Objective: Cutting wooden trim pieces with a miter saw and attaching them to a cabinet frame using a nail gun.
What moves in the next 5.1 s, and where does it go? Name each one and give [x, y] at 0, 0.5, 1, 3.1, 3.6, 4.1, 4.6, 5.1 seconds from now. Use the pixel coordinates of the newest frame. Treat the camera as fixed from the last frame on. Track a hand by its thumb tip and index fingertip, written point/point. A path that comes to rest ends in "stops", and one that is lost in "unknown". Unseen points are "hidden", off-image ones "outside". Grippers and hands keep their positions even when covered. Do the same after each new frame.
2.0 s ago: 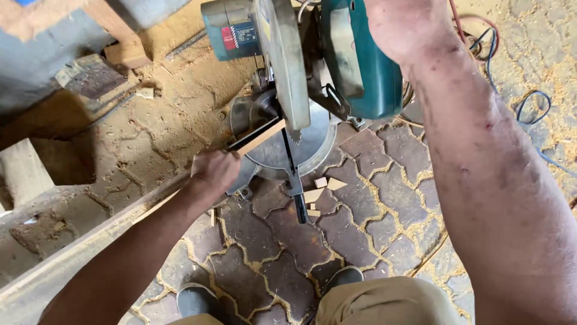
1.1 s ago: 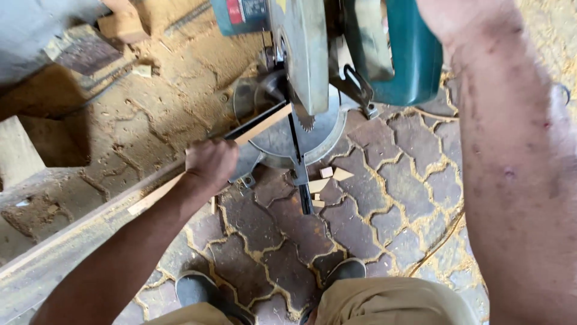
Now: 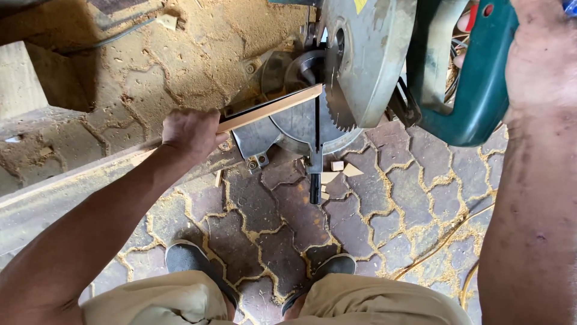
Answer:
teal and silver miter saw: [365, 68] [369, 72] [369, 67] hidden [429, 71] [437, 79] [443, 86] [416, 96]
blue ballpoint pen: [571, 7] [570, 8] [569, 10] hidden [479, 55] [474, 89] [470, 109] [446, 129]
left hand: [226, 139]/[200, 135] [225, 139]/[202, 128] [225, 135]/[201, 128] [263, 98]/[242, 100] [256, 108]/[245, 79] [255, 109]/[241, 78] [247, 112]/[239, 76] [243, 114]/[226, 78]
right hand: [540, 3]/[510, 5] [519, 8]/[491, 13] outside/[492, 1] unknown

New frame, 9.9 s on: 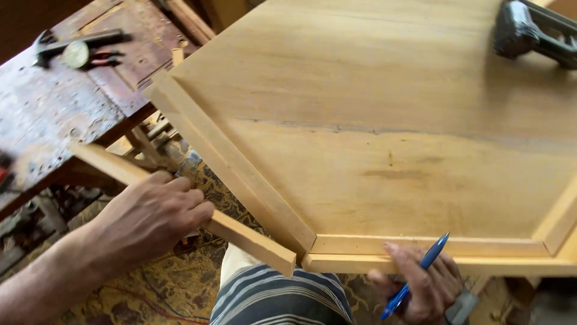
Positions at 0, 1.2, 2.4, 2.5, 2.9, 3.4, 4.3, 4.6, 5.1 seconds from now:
carved wooden trim strip: [185, 206] [207, 160] [200, 158] [200, 157] [196, 157] [203, 151] [203, 150] [208, 149] [209, 151]
blue ballpoint pen: [416, 276] [392, 283] [349, 274] [348, 276] [347, 275] [241, 138] [205, 133] [208, 131] [209, 131]
left hand: [196, 217]/[201, 212] [226, 200]/[221, 191] [247, 231]/[240, 217] [250, 230]/[245, 218] [254, 240]/[237, 217] [273, 229]/[248, 216] [201, 252]/[197, 249] [189, 269]/[182, 270] [205, 263]/[202, 257]
right hand: [366, 271]/[391, 248] [373, 273]/[381, 259] [292, 276]/[330, 252] [300, 275]/[326, 251] [306, 278]/[331, 245] [198, 162]/[240, 152] [193, 153]/[210, 143] [193, 155]/[211, 140] [191, 156]/[214, 146]

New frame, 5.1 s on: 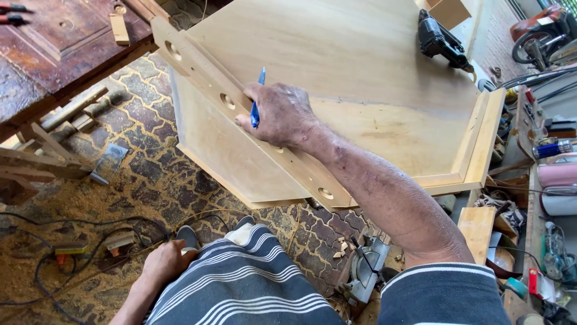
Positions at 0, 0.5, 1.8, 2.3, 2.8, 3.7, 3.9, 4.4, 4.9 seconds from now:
carved wooden trim strip: [248, 119] [248, 117] [211, 97] [195, 83] [201, 79] [209, 72] [211, 68] stops
blue ballpoint pen: [258, 97] [262, 101] [266, 87] outside outside [123, 4] [127, 14] [125, 28] [121, 20]
left hand: [196, 253]/[186, 250] [193, 257]/[181, 249] [240, 175]/[242, 166] [248, 119]/[245, 119] [254, 117]/[253, 113] [260, 110]/[260, 106] [263, 111]/[262, 108] [263, 110]/[265, 105] [264, 110]/[268, 103]
right hand: [239, 122]/[257, 114] [241, 122]/[261, 113] [254, 92]/[242, 72] [127, 18]/[122, 12] [143, 16]/[163, 20] [135, 28]/[144, 9] [142, 27]/[149, 7] [137, 32]/[141, 20] [132, 31]/[142, 16]

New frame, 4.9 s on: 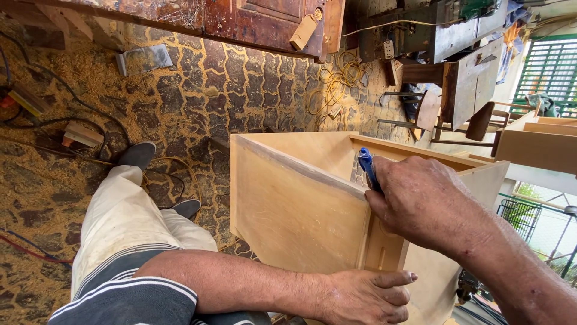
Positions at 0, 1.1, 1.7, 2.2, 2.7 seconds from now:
blue ballpoint pen: [369, 170] outside outside outside outside
right hand: [371, 195]/[391, 196] outside outside outside [433, 323]/[433, 320]

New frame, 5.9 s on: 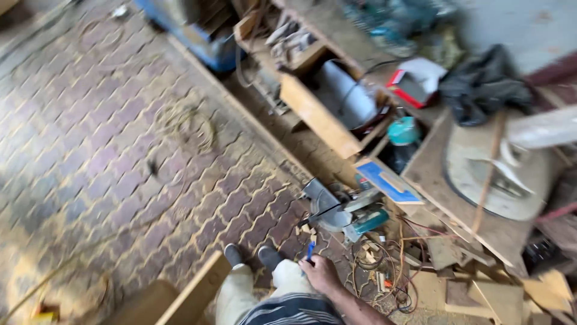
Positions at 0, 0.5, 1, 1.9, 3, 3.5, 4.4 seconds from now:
teal and silver miter saw: [347, 212] [347, 212] [347, 212] [347, 212] [346, 221] stops
blue ballpoint pen: [310, 251] outside outside [303, 294] [295, 263] stops
right hand: [298, 264]/[303, 267] outside outside [296, 292]/[295, 299] [291, 225]/[288, 229] [293, 226]/[294, 228] [300, 236]/[300, 234]

